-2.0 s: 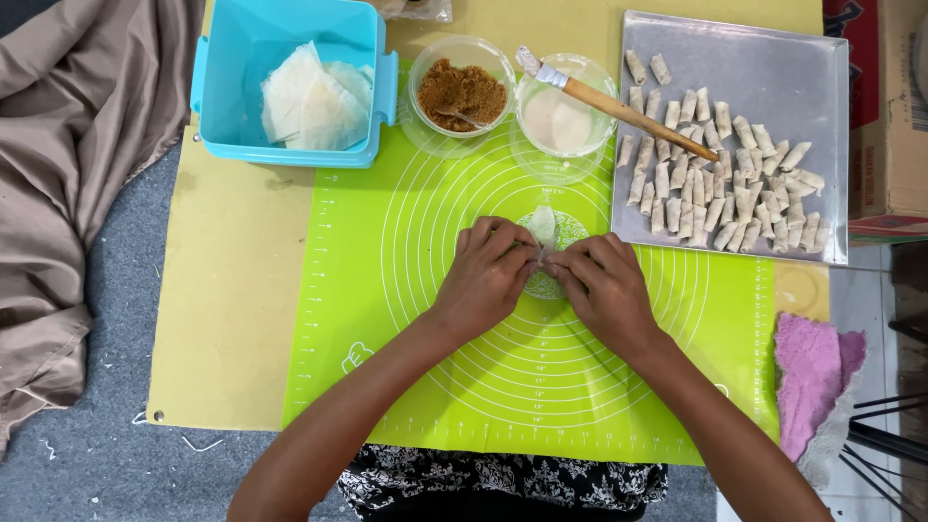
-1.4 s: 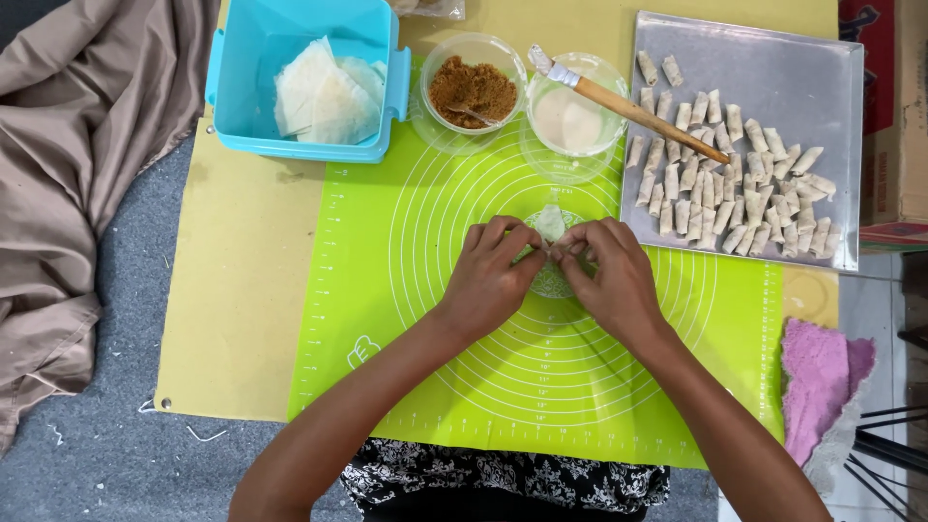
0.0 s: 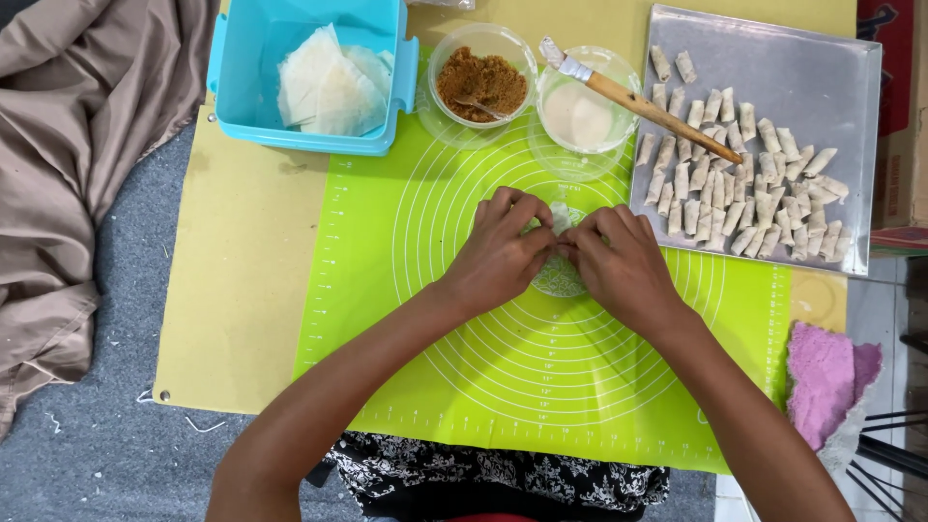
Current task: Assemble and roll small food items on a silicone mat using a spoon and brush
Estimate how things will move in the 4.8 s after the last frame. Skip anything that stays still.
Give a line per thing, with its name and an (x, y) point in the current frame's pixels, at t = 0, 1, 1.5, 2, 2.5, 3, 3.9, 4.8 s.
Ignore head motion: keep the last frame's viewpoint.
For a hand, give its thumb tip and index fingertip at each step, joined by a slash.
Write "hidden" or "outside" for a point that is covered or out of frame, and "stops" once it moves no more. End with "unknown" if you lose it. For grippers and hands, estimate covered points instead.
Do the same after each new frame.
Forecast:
small rolled pastry wrapper: (561, 231) (558, 228) (558, 215) (561, 215) (561, 211) (558, 200) (558, 196) (688, 197)
left hand: (549, 246)/(544, 249) (546, 226)/(540, 234) (554, 220)/(543, 231) (553, 208)/(545, 219) (545, 213)/(543, 217) (537, 196)/(546, 199) (534, 198)/(539, 177) (670, 215)/(679, 205)
right hand: (568, 244)/(574, 242) (568, 233)/(565, 232) (572, 222)/(571, 212) (573, 216)/(574, 222) (575, 207)/(568, 205) (573, 196)/(569, 193) (565, 206)/(564, 195) (685, 212)/(696, 204)

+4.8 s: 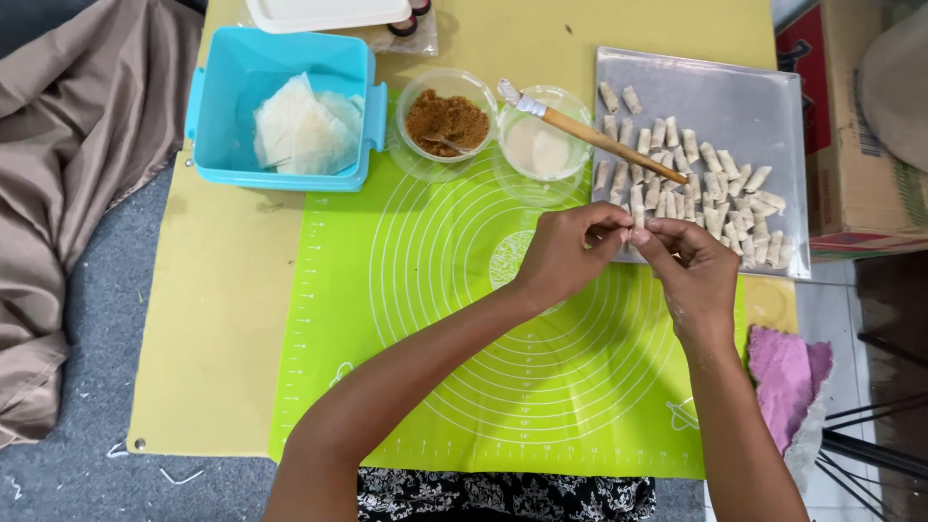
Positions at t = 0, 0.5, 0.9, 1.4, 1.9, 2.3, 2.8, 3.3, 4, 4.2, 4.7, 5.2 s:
small rolled pastry wrapper: (638, 216) (614, 244) (613, 240) stops
triangular pastry wrapper: hidden hidden hidden hidden hidden (289, 116) (278, 109) (282, 80) (375, 158) (370, 162) (375, 159) (389, 180)
left hand: (623, 234)/(630, 224) (602, 250)/(611, 247) (575, 263)/(585, 260) (436, 248)/(443, 239) (274, 143)/(265, 116) (247, 117)/(251, 116) (245, 102)/(243, 81) (249, 79)/(231, 59) (352, 145)/(338, 125) (328, 150)/(315, 129) (367, 175)/(346, 164) (378, 191)/(359, 177)
right hand: (636, 230)/(646, 222) (621, 254)/(630, 244) (619, 251)/(624, 248) (452, 226)/(459, 220) (304, 124)/(307, 118) (287, 81)/(282, 73) (274, 90)/(264, 41) (307, 93)/(309, 78) (410, 128)/(408, 125) (407, 141)/(403, 142) (398, 164)/(396, 159) (402, 187)/(400, 180)

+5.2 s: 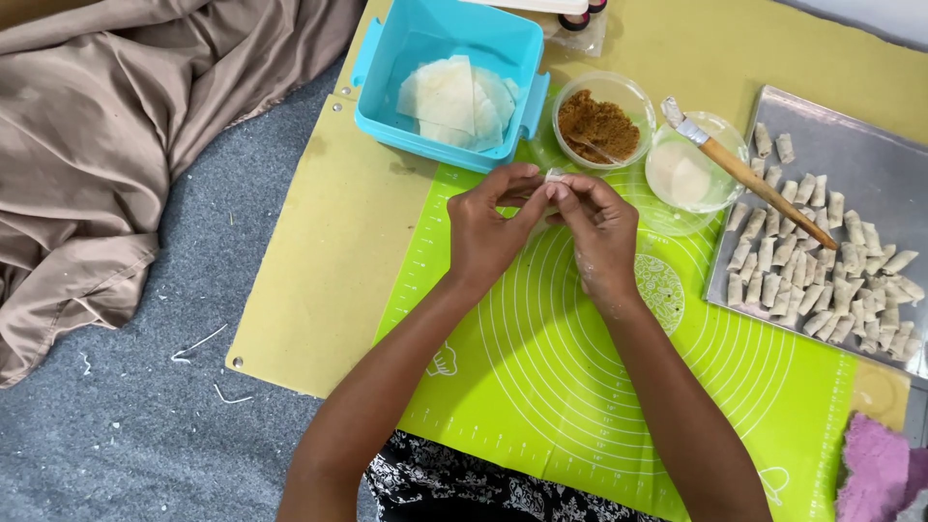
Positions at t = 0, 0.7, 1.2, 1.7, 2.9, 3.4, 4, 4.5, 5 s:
triangular pastry wrapper: (555, 178) (581, 190) (600, 192) (588, 194) (623, 271) (648, 307) (639, 292) (640, 298) (636, 299)
triangular pastry wrapper: hidden (532, 183) (535, 188) (484, 128) (441, 101) stops
left hand: (550, 188)/(536, 170) (511, 169)/(507, 152) (502, 170)/(505, 155) (464, 104)/(494, 104) (611, 264)/(626, 219) (618, 307)/(631, 276) (626, 311)/(618, 285) (609, 294)/(613, 288) (596, 173)/(594, 193)
right hand: (560, 187)/(557, 180) (628, 194)/(625, 192) (650, 181)/(635, 180) (606, 191)/(620, 168) (637, 282)/(633, 216) (658, 286)/(662, 236) (653, 316)/(656, 300) (668, 301)/(661, 289) (637, 159)/(634, 157)

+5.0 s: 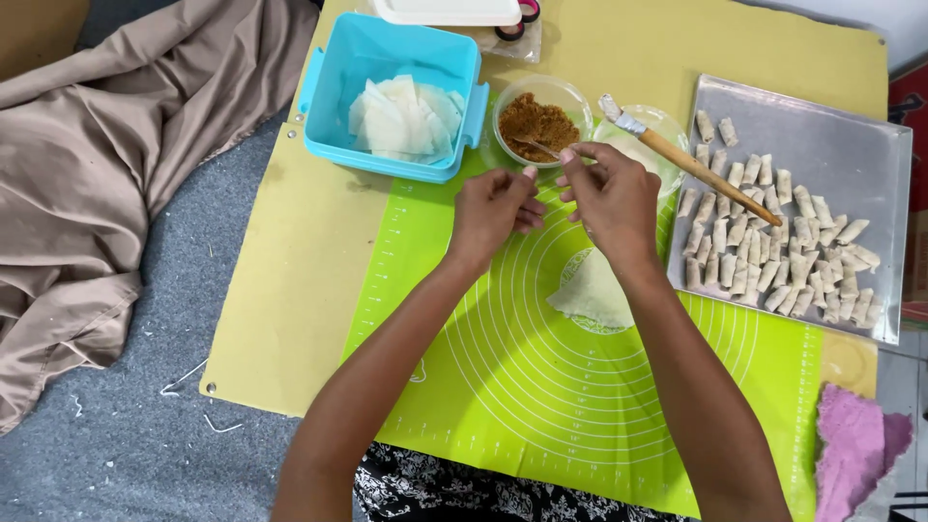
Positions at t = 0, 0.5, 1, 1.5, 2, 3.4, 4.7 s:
small clear plastic spoon: (542, 148) (541, 141) (533, 137) (534, 147) (545, 140) (619, 298) (641, 288)
left hand: (534, 174)/(536, 193) (521, 158)/(524, 168) (519, 158)/(521, 168) (522, 159)/(525, 168) (521, 163)/(524, 168) (573, 284)/(580, 280) (573, 279)/(575, 274)
right hand: (566, 157)/(566, 155) (566, 148)/(565, 138) (560, 139)/(555, 135) (561, 148)/(559, 141) (580, 148)/(583, 144) (660, 315)/(664, 306) (678, 310)/(682, 301)

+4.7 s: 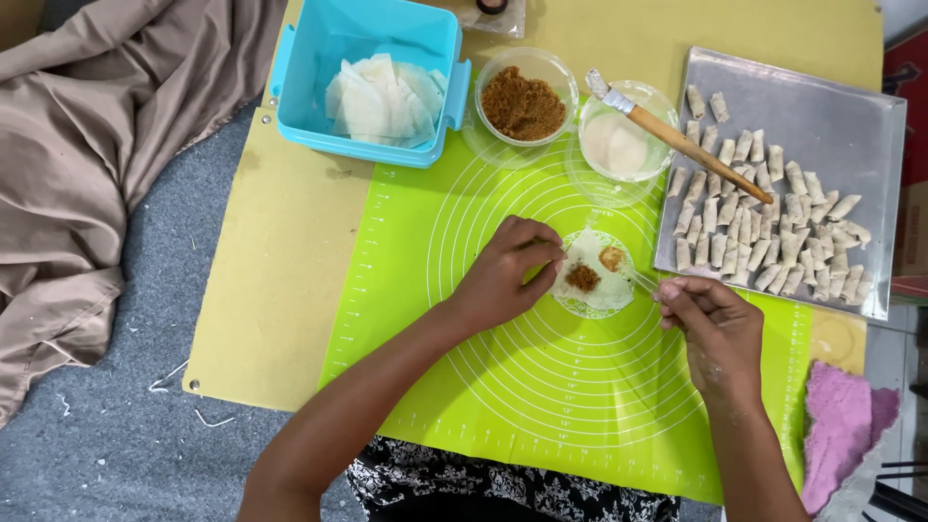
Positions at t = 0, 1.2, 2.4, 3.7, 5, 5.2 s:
small clear plastic spoon: (631, 271) (535, 128) stops
wooden-handled brush: (679, 141) (679, 141) (732, 178) (752, 211) (746, 229) (730, 231)
left hand: (561, 264)/(563, 259) (509, 140)/(519, 157) (602, 158)/(592, 176) (589, 161)/(596, 176) (566, 261)/(592, 206) (567, 262)/(592, 205)
right hand: (668, 293)/(672, 284) (576, 162)/(573, 159) (767, 207)/(769, 196) (833, 206)/(816, 215) (813, 213)/(798, 215) (795, 213)/(774, 216)

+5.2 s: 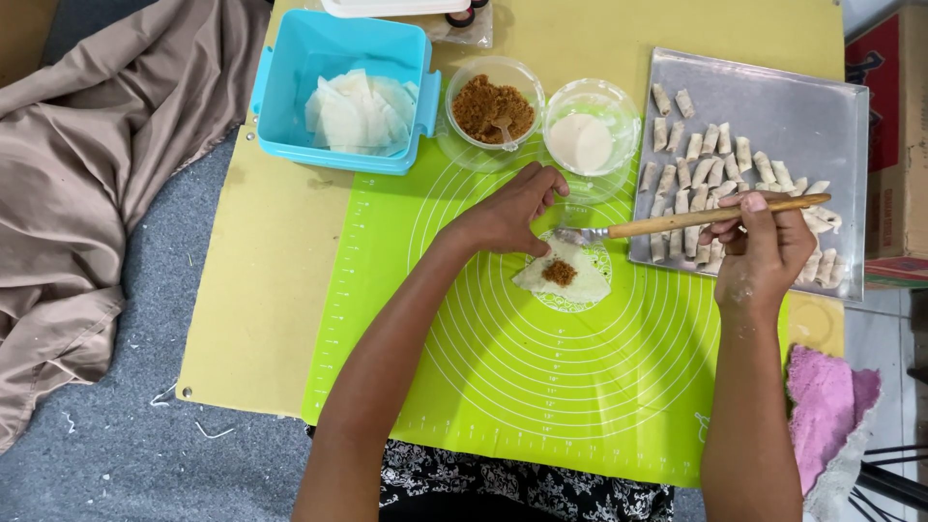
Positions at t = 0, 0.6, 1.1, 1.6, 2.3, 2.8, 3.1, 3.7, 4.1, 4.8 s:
wooden-handled brush: (692, 219) (702, 219) (687, 217) (695, 218) (646, 147) (632, 132) (633, 128) stops
left hand: (542, 257)/(562, 201) (541, 254)/(561, 202) (539, 255)/(560, 201) (539, 255)/(560, 200) (557, 164)/(543, 187) (557, 164)/(556, 171) (557, 163)/(557, 172) (555, 169)/(552, 177) (543, 203)/(546, 192) (522, 244)/(531, 235)
right hand: (751, 198)/(733, 202) (766, 200)/(751, 206) (746, 199)/(734, 202) (758, 198)/(744, 208) (705, 176)/(687, 166) (704, 171)/(692, 172) (695, 158)/(697, 159) (735, 171)/(744, 169) (557, 273)/(558, 269) (562, 275)/(564, 272)

